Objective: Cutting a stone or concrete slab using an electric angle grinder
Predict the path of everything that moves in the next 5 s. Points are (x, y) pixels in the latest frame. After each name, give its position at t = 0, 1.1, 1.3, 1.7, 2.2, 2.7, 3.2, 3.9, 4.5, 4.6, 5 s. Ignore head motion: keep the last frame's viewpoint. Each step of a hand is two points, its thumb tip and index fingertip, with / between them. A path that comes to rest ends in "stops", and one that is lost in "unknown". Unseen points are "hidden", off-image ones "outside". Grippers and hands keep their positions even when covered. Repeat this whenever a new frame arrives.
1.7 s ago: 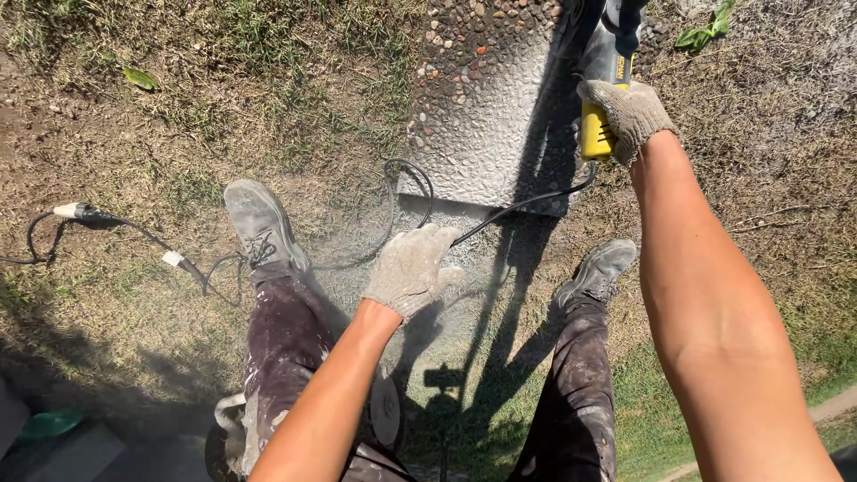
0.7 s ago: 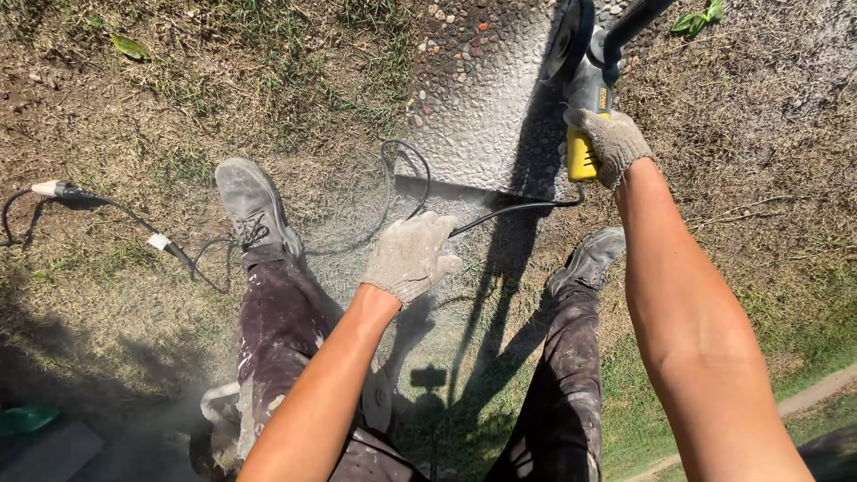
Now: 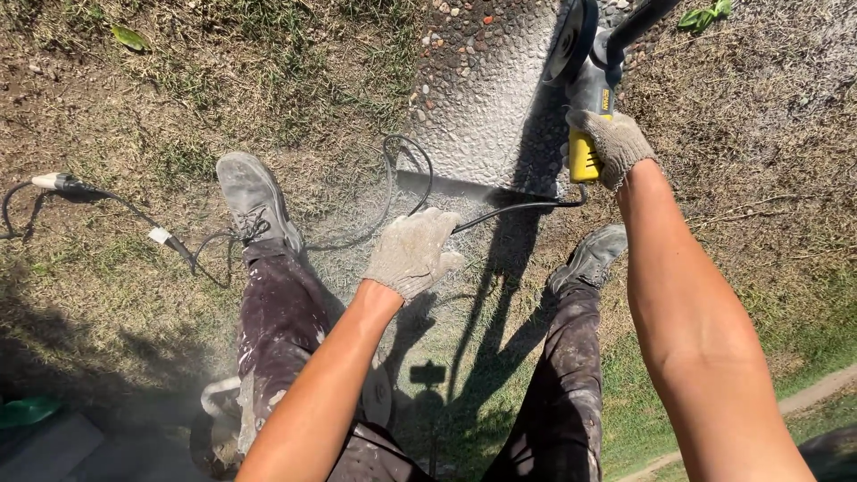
yellow and black angle grinder: (591, 88) (586, 96) (586, 96) (583, 97) (581, 101) (580, 109) (576, 118) (576, 129) (575, 133) stops
right hand: (562, 114)/(572, 120) (558, 123)/(569, 125) (559, 125)/(570, 126) (555, 128)/(567, 129) (556, 131)/(566, 129) (554, 139)/(564, 138) (550, 148)/(561, 147) (550, 154)/(560, 157) (555, 161)/(560, 165) (555, 161)/(558, 166) (547, 160)/(553, 168)

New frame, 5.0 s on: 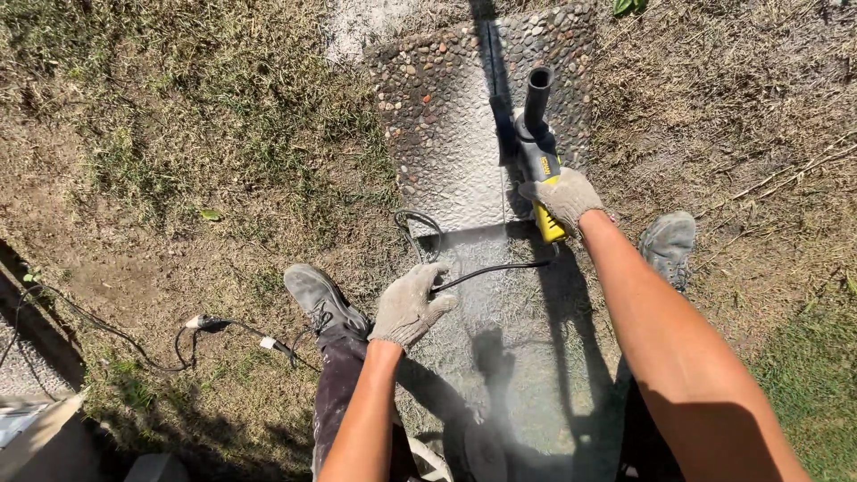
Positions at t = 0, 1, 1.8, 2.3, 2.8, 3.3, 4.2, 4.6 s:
yellow and black angle grinder: (538, 154) (530, 106) (528, 91) (525, 83) (518, 79) (517, 76) (518, 110) (519, 117)
black power cord: (434, 289) (434, 279) (435, 276) (434, 272) (430, 271) (428, 272) (429, 278) (428, 279)
right hand: (523, 186)/(541, 189) (516, 141)/(532, 139) (513, 123)/(530, 124) (507, 117)/(527, 116) (497, 114)/(516, 111) (498, 110)/(517, 110) (505, 144)/(521, 144) (504, 150)/(521, 151)

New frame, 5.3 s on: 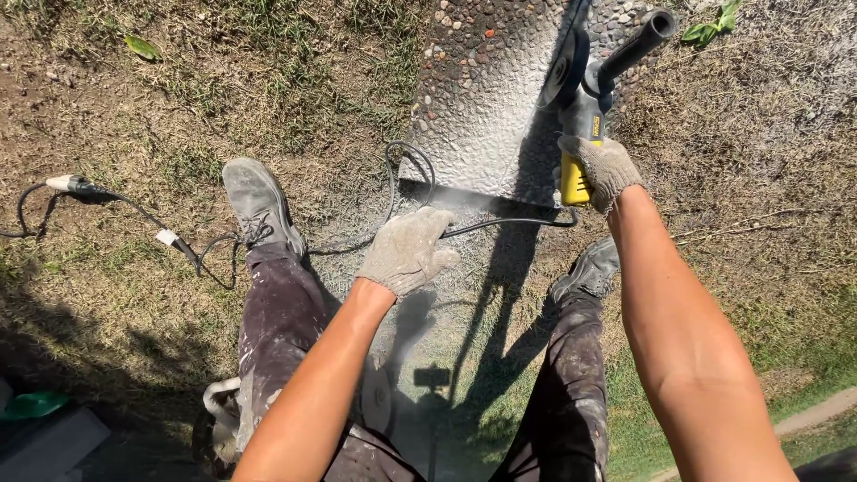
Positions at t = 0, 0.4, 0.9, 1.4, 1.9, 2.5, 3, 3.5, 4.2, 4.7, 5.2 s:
yellow and black angle grinder: (583, 115) (580, 120) (578, 125) (575, 137) (570, 144) (566, 151) (561, 161) (554, 172) (549, 184) (545, 190) (541, 199)
black power cord: (442, 236) (441, 236) (441, 237) (442, 238) (441, 241) (440, 243) (440, 246) (440, 248) (440, 251) stops
left hand: (461, 259)/(455, 217) (458, 258)/(453, 219) (458, 258)/(454, 219) (457, 261)/(452, 223) (457, 262)/(453, 224) (457, 263)/(452, 225) (457, 265)/(452, 226) (459, 266)/(454, 226) (457, 266)/(451, 228) (456, 281)/(453, 238) (457, 280)/(451, 238)
right hand: (554, 142)/(566, 143) (554, 144)/(565, 146) (552, 150)/(563, 154) (545, 162)/(558, 165) (542, 168)/(555, 172) (540, 178)/(553, 181) (534, 189)/(546, 189) (534, 200)/(543, 199) (526, 209)/(535, 209) (524, 213)/(533, 217) (517, 220)/(523, 226)

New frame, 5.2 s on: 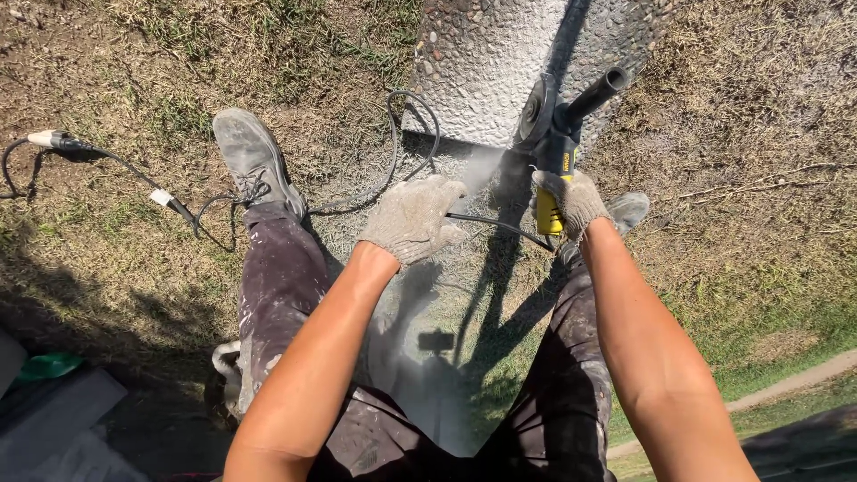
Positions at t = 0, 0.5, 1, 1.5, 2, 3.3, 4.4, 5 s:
yellow and black angle grinder: (556, 150) (550, 158) (545, 162) (543, 170) (538, 181) (568, 128) (619, 42) (617, 41)
black power cord: (449, 214) (449, 218) (448, 219) (448, 221) (447, 224) (469, 211) (466, 176) (465, 179)
left hand: (465, 238)/(458, 193) (461, 242)/(456, 195) (463, 240)/(458, 193) (464, 240)/(459, 196) (469, 247)/(464, 197) (485, 239)/(487, 195) (488, 199)/(481, 159) (487, 201)/(480, 162)
right hand: (530, 174)/(535, 181) (530, 182)/(537, 187) (523, 187)/(528, 195) (517, 197)/(527, 202) (511, 205)/(518, 210) (560, 154)/(566, 167) (580, 72)/(591, 79) (583, 73)/(594, 79)

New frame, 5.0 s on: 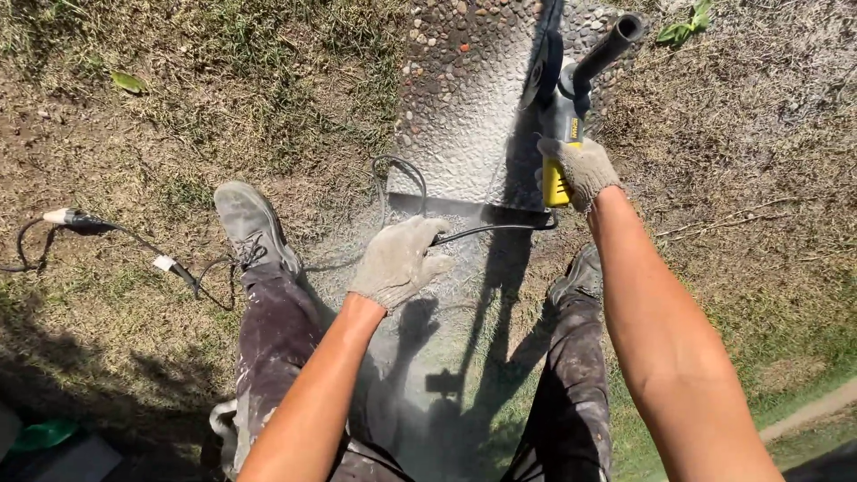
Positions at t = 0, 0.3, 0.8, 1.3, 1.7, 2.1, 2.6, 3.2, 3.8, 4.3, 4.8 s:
yellow and black angle grinder: (561, 116) (560, 115) (559, 114) (558, 116) (555, 132) (551, 140) (551, 146) (533, 151) (545, 158) (534, 171) (532, 176)
right hand: (534, 144)/(547, 147) (534, 143)/(548, 146) (533, 142)/(549, 146) (531, 144)/(546, 144) (530, 159)/(544, 159) (529, 165)/(543, 164) (530, 170)/(541, 171) (518, 170)/(527, 182) (510, 185)/(524, 189) (507, 195)/(519, 194) (508, 201)/(520, 199)

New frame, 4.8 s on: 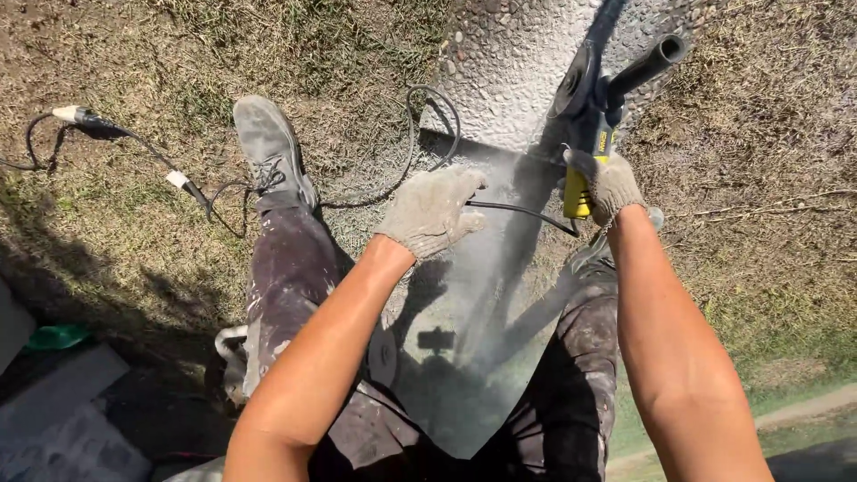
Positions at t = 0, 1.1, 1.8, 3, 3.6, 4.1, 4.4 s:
yellow and black angle grinder: (589, 130) (584, 139) (576, 147) (570, 161) (567, 165) (563, 169) (561, 173)
left hand: (479, 221)/(478, 175) (481, 221)/(478, 176) (478, 224)/(478, 180) (474, 225)/(473, 192) (477, 227)/(476, 190) (475, 231)/(474, 198) (481, 233)/(481, 195)
right hand: (557, 156)/(570, 156) (551, 161)/(561, 163) (542, 171)/(553, 178) (546, 181)/(551, 189) (543, 187)/(549, 193) (540, 191)/(544, 198) (539, 193)/(543, 200)

